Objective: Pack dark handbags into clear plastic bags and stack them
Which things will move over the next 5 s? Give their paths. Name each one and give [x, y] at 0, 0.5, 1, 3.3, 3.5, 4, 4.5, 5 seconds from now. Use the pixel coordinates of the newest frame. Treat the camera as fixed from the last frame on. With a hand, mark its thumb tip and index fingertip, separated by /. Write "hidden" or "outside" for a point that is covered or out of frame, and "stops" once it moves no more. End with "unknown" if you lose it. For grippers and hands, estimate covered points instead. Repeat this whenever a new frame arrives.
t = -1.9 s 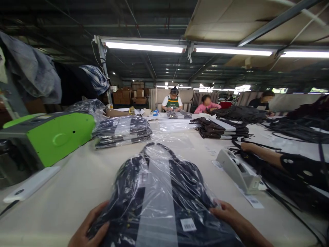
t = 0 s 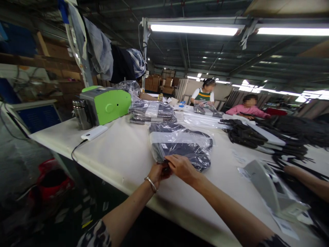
right hand: [170, 163]/[164, 159] [171, 171]/[162, 161] [175, 160]/[167, 152] [223, 179]/[223, 183] [186, 177]/[188, 184] [184, 180]/[189, 188] [186, 184]/[190, 182] [178, 165]/[182, 164]

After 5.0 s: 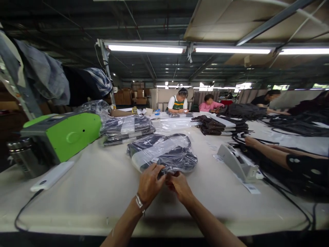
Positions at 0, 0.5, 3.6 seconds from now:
dark handbag in clear plastic bag: [162, 152] [162, 158] [129, 112]
left hand: [163, 173]/[164, 168] [168, 199]/[170, 183] [107, 120]/[104, 116]
right hand: [164, 175]/[168, 173] [172, 184]/[174, 186] [150, 110]/[153, 110]

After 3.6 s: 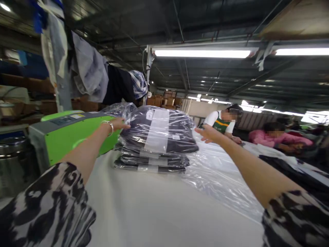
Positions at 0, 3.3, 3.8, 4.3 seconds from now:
dark handbag in clear plastic bag: [159, 128] [155, 138] stops

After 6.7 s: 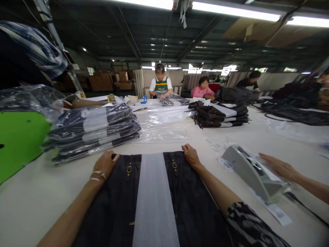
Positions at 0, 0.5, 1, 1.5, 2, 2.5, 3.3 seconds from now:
dark handbag with buckles and white paper band: [154, 199] [156, 201] [157, 193] [153, 196] [153, 196] [155, 202] [144, 193]
left hand: [120, 153]/[114, 157] [112, 180]/[116, 175] [115, 163]/[117, 164] [107, 162]/[107, 164] [119, 161]/[119, 166] [113, 173]/[105, 170] [128, 152]/[124, 146]

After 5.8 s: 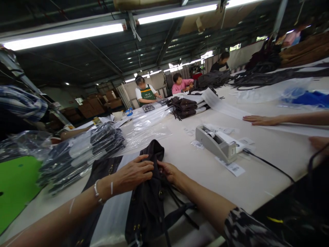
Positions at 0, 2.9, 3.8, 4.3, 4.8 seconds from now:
dark handbag with buckles and white paper band: [121, 199] [137, 186] [145, 180] [144, 193] [144, 190]
left hand: [148, 175]/[150, 180] [109, 193]/[113, 188] [114, 169]/[118, 164] [113, 164]/[115, 168] [113, 158]/[113, 167]
right hand: [154, 160]/[154, 167] [156, 176]/[162, 164] [158, 145]/[162, 141] [152, 134]/[156, 127] [156, 144]/[159, 141]

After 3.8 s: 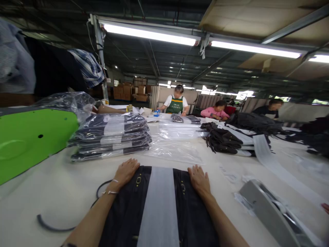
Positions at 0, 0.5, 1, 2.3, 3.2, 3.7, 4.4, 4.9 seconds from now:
dark handbag with buckles and white paper band: [160, 206] [158, 226] [158, 220] [156, 222] [161, 244] outside [158, 231] [158, 226]
left hand: [134, 169]/[137, 165] [134, 164]/[133, 168] [137, 157]/[133, 166] [127, 183]/[128, 170] [130, 225]/[134, 210] outside [171, 204]/[172, 195] [146, 177]/[147, 169]
right hand: [189, 171]/[192, 166] [189, 155]/[193, 148] [186, 167]/[187, 164] [164, 200]/[163, 200] outside outside [195, 228]/[193, 211] [184, 179]/[186, 168]

